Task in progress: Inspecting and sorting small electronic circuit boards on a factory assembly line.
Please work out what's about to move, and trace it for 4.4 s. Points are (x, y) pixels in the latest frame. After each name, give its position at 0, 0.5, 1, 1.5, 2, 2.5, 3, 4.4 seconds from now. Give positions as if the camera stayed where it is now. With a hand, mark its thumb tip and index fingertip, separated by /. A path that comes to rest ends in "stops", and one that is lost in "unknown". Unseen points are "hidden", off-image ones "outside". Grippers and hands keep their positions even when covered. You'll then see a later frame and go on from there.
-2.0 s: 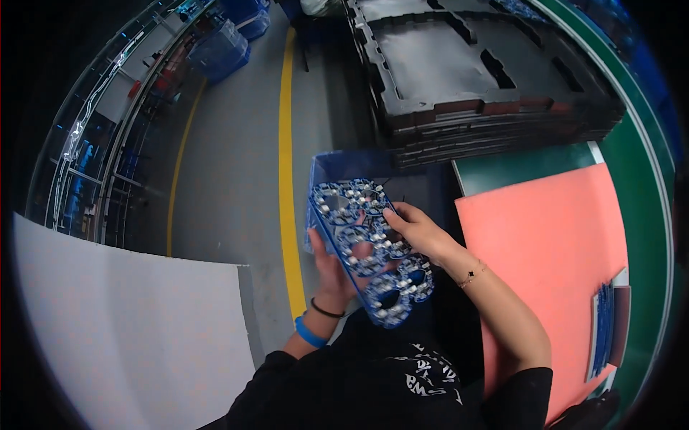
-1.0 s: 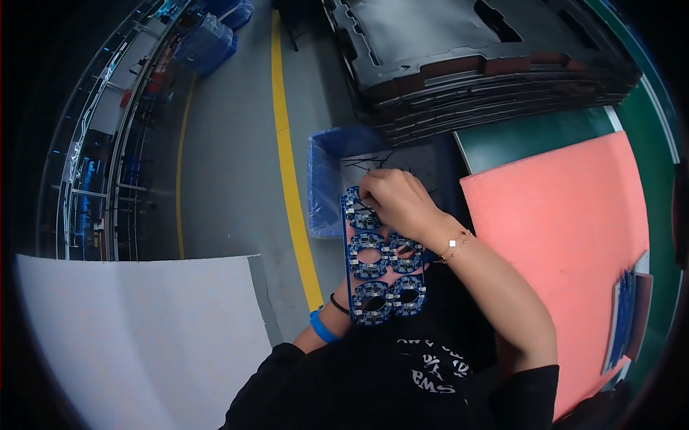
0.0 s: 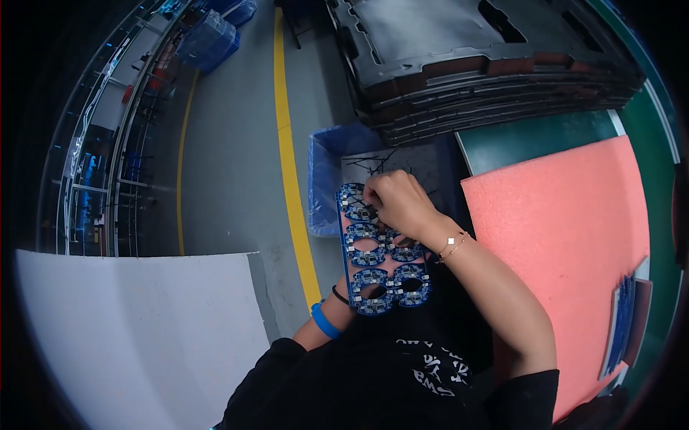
left hand: (359, 222)/(402, 216) (352, 218)/(399, 214) (363, 222)/(398, 219) (363, 226)/(397, 217) (354, 224)/(389, 212) (362, 223)/(393, 210) (360, 214)/(409, 213) (377, 256)/(394, 216)
right hand: (376, 201)/(372, 197) (386, 210)/(376, 194) (386, 213)/(376, 195) (388, 213)/(377, 195) (388, 209)/(380, 197) (384, 197)/(381, 191) (381, 180)/(376, 175) (367, 226)/(365, 216)

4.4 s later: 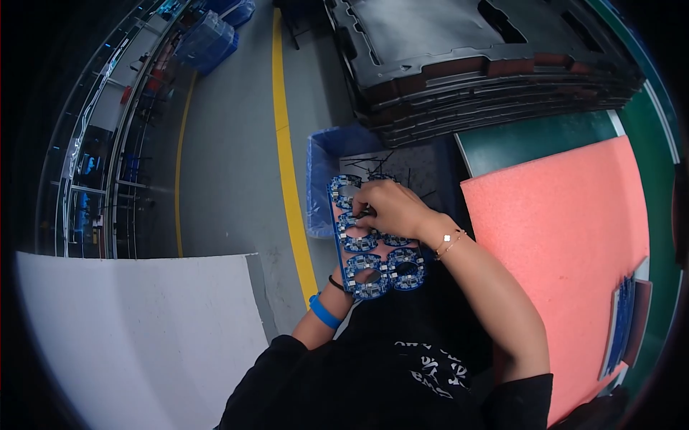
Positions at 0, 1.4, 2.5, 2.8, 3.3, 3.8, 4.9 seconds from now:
blue circuit board panel: (375, 233) (377, 212) (373, 198) (374, 201) (372, 196) (364, 197) (363, 187)
left hand: (373, 246)/(388, 209) (352, 209)/(377, 175) (343, 184)/(375, 171) (349, 209)/(372, 167) (357, 206)/(370, 165) (344, 197)/(359, 164) (362, 187)/(365, 162)
right hand: (363, 219)/(361, 210) (355, 203)/(352, 196) (380, 191)/(371, 183) (388, 182)/(383, 179) (387, 183)/(384, 180) (378, 191)/(373, 182) (364, 210)/(361, 201)

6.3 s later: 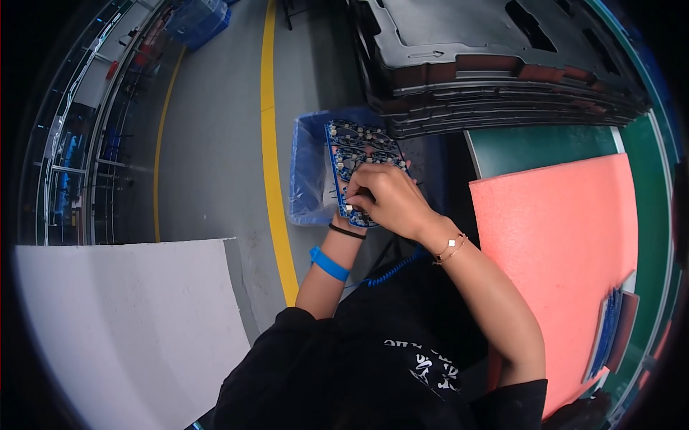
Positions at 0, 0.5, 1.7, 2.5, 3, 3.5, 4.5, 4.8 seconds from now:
blue circuit board panel: (370, 172) (369, 172) (352, 176) (347, 173) (336, 172) stops
right hand: (358, 200)/(356, 192) (352, 207)/(352, 197) (373, 186)/(371, 183) (380, 191)/(371, 184) (385, 196)/(378, 189) (384, 187)/(381, 180) (391, 182)/(385, 177) (389, 183)/(384, 179)

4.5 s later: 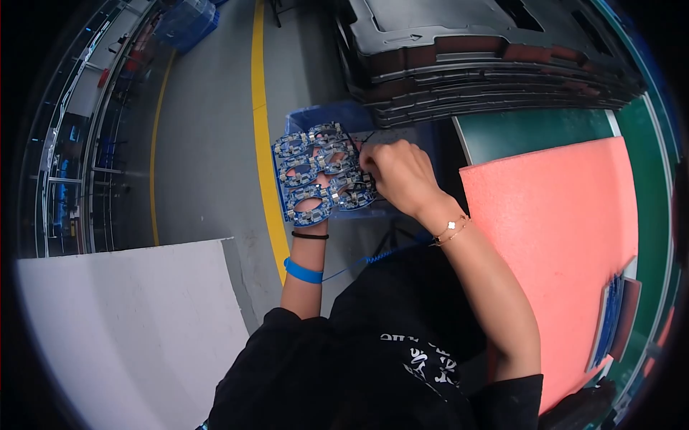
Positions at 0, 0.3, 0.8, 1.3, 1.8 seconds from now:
left hand: (312, 167)/(322, 141) (348, 173)/(335, 142) (345, 166)/(331, 140) (332, 164)/(332, 147) (319, 170)/(333, 147)
right hand: (380, 174)/(374, 169) (378, 175)/(372, 171) (359, 188)/(351, 176) (357, 204)/(354, 196) (362, 205)/(355, 200)

